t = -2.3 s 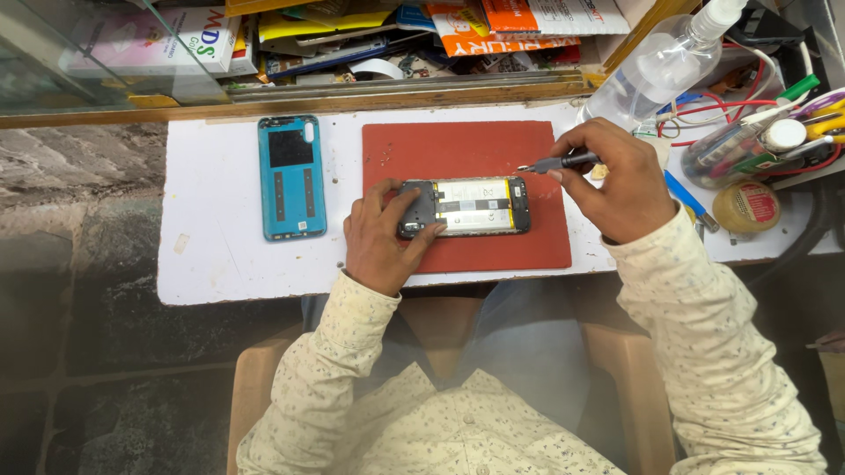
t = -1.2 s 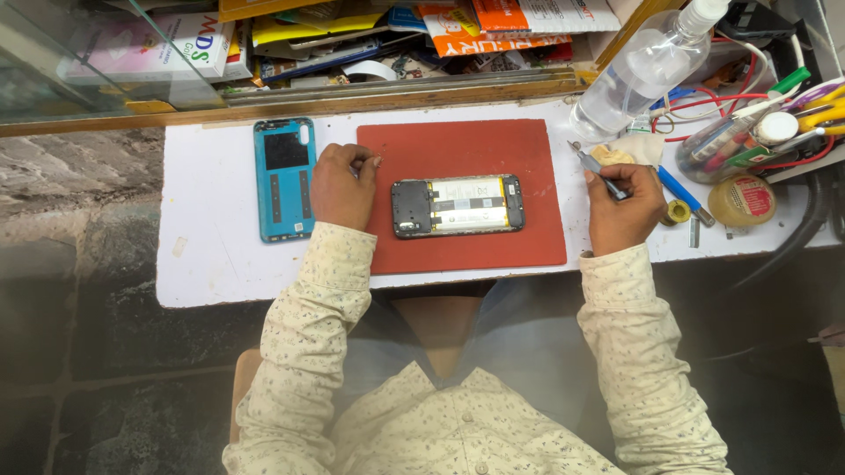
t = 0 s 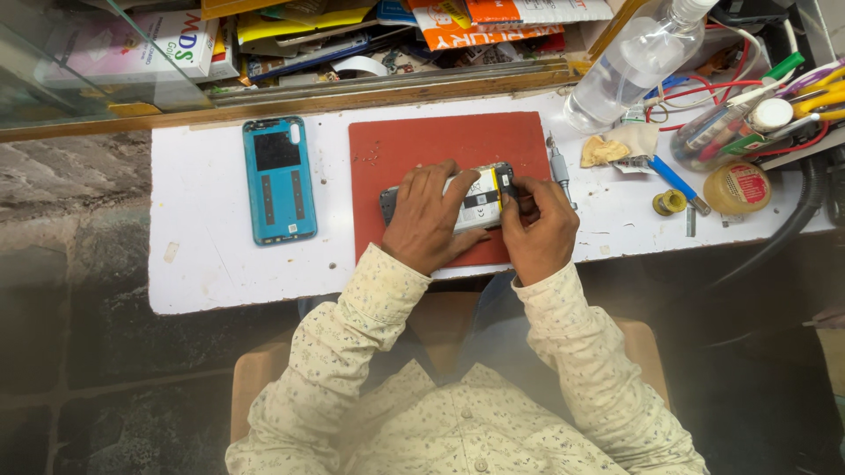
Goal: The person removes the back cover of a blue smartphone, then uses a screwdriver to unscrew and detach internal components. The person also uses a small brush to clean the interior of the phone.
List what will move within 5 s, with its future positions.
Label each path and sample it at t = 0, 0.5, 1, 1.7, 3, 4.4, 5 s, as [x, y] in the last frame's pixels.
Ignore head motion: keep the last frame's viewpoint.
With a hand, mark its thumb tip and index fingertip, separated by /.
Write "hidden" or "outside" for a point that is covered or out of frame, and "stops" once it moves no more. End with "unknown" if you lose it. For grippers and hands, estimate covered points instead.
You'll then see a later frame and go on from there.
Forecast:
small thin metal blade: [691, 220] [691, 220] [691, 220] [672, 228] [537, 199] [520, 144] [516, 139]
black phone speaker module: [506, 187] [506, 187] [506, 187] [506, 187] [508, 193] [508, 160] [506, 160]
left hand: [481, 238]/[471, 173] [479, 227]/[468, 176] [481, 238]/[472, 170] [475, 238]/[471, 166] [484, 237]/[468, 160] [478, 171]/[474, 160] [487, 173]/[482, 157]
right hand: [509, 197]/[515, 182] [496, 199]/[506, 181] [535, 196]/[533, 181] [658, 264]/[661, 242] [538, 209]/[545, 194] [517, 156]/[526, 138] [520, 149]/[525, 134]

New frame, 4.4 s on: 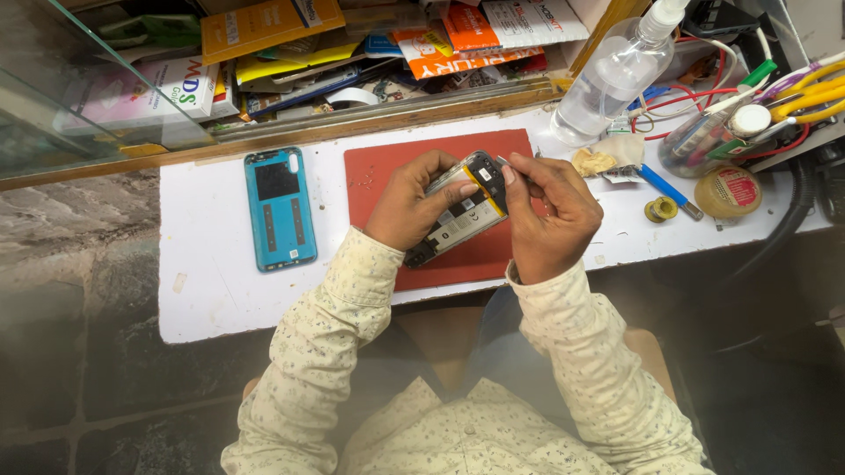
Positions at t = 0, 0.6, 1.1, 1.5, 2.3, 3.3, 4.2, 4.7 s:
black phone speaker module: [491, 179] [494, 180] [497, 181] [505, 187] [511, 191] [515, 196] [520, 202] [509, 206]
left hand: [472, 188]/[468, 178] [480, 190]/[475, 174] [485, 191]/[475, 173] [485, 191]/[477, 164] [502, 193]/[492, 159] [507, 189]/[499, 162] [513, 196]/[504, 169] [520, 249]/[493, 172]
right hand: [507, 172]/[513, 155] [509, 166]/[512, 151] [514, 169]/[506, 151] [514, 157]/[503, 146] [519, 157]/[507, 147] [521, 160]/[513, 151] [525, 159]/[513, 159] [513, 166]/[503, 165]

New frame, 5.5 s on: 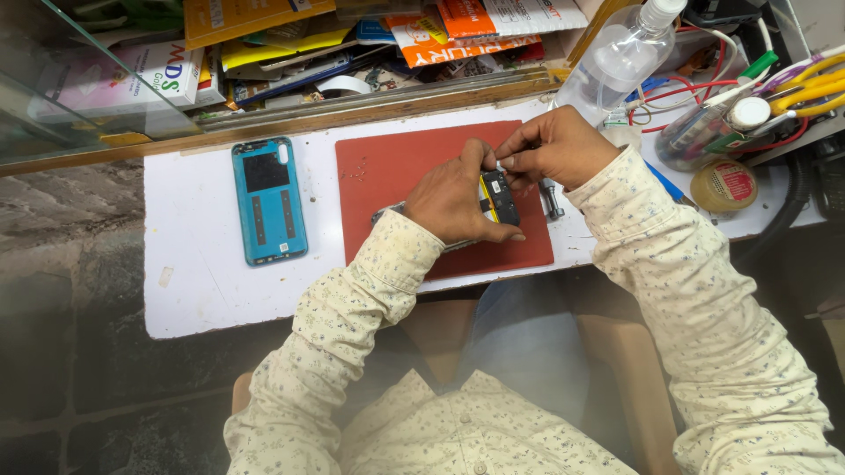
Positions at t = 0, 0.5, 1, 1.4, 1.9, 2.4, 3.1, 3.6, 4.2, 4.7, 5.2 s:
gray precision screwdriver: [547, 193] [547, 193] [547, 177] [557, 185] [554, 202] [541, 199] [508, 185] [507, 186] [506, 180] [497, 184] [511, 181]
small thin metal blade: [500, 165] [578, 175] hidden hidden hidden hidden hidden hidden hidden hidden hidden
right hand: [508, 162]/[499, 158] [578, 173]/[583, 167] [536, 197]/[553, 184] [557, 197]/[565, 185] [562, 218]/[563, 197] [557, 212]/[553, 193] [512, 194]/[515, 180] [518, 198]/[523, 178] [513, 192]/[531, 157] [519, 195]/[523, 169] [516, 184]/[523, 164]

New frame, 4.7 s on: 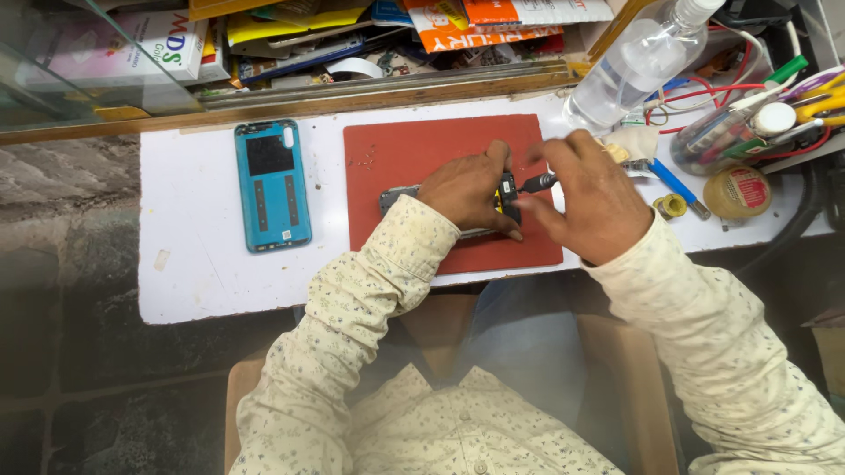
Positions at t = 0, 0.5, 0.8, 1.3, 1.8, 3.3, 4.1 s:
right hand: [530, 192]/[536, 165] [527, 181]/[536, 160] [547, 198]/[529, 189] [524, 193]/[532, 158] [551, 195]/[544, 175] [547, 204]/[539, 180] [527, 177]/[538, 160]

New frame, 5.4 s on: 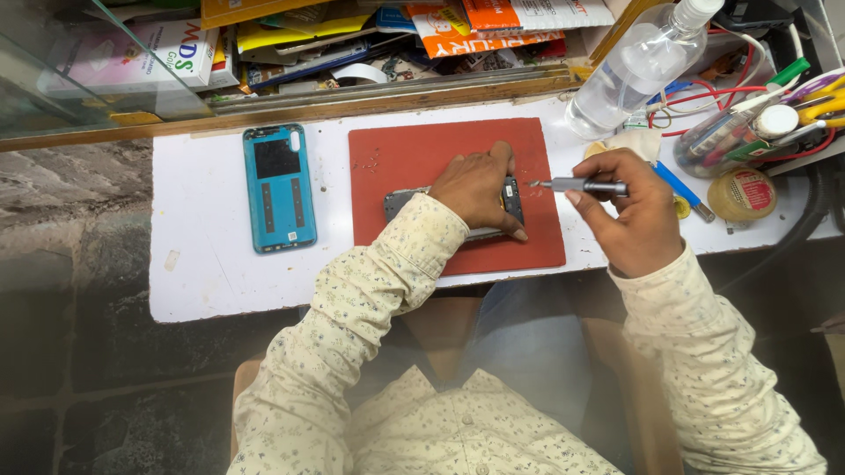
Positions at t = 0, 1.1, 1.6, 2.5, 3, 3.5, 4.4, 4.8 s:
gray precision screwdriver: [578, 186] [574, 193] [603, 176] [561, 162] stops
black phone speaker module: [512, 201] [512, 201] [512, 201] [502, 195] [504, 200] [502, 193] [542, 184] [558, 199]
tiny screw: [529, 183] [508, 184] hidden hidden hidden hidden hidden hidden
left hand: [521, 242]/[505, 172] [512, 196]/[505, 186] [366, 142]/[353, 147] [491, 251]/[462, 175] [496, 252]/[467, 179] [498, 249]/[468, 179] [498, 248]/[472, 178] [481, 254]/[463, 180]
right hand: [569, 195]/[579, 171] [573, 204]/[593, 182] [590, 185]/[609, 178] [487, 202]/[505, 176] [488, 204]/[509, 181] [496, 191]/[509, 172] [552, 171]/[535, 151] [572, 191]/[567, 166]

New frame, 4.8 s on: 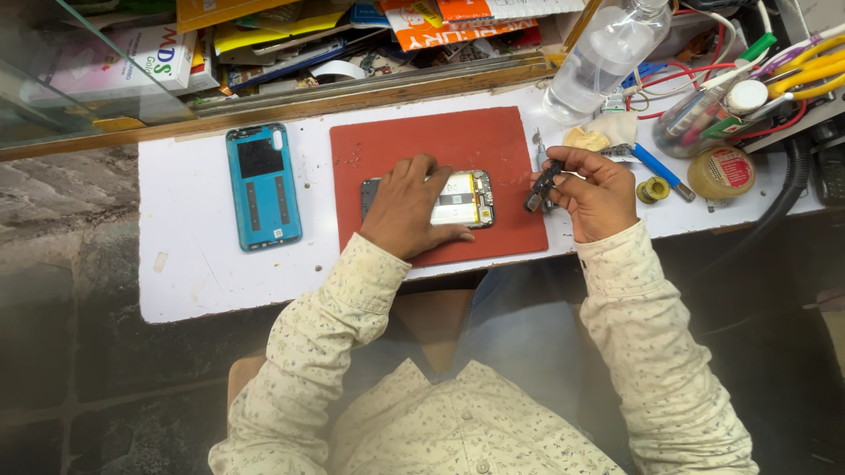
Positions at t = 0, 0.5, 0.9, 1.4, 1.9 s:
gray precision screwdriver: [543, 161] [543, 161] [543, 161] [543, 161] [562, 159]
black phone speaker module: [543, 186] [539, 169] [515, 154] [507, 144] [507, 144]
left hand: [470, 244]/[449, 172] [447, 238]/[425, 184] [403, 234]/[389, 207] [414, 238]/[382, 188] [414, 241]/[381, 188]
right hand: [557, 178]/[552, 154] [550, 175]/[556, 161] [532, 160]/[535, 151] [532, 155]/[542, 143] [558, 168]/[572, 151]

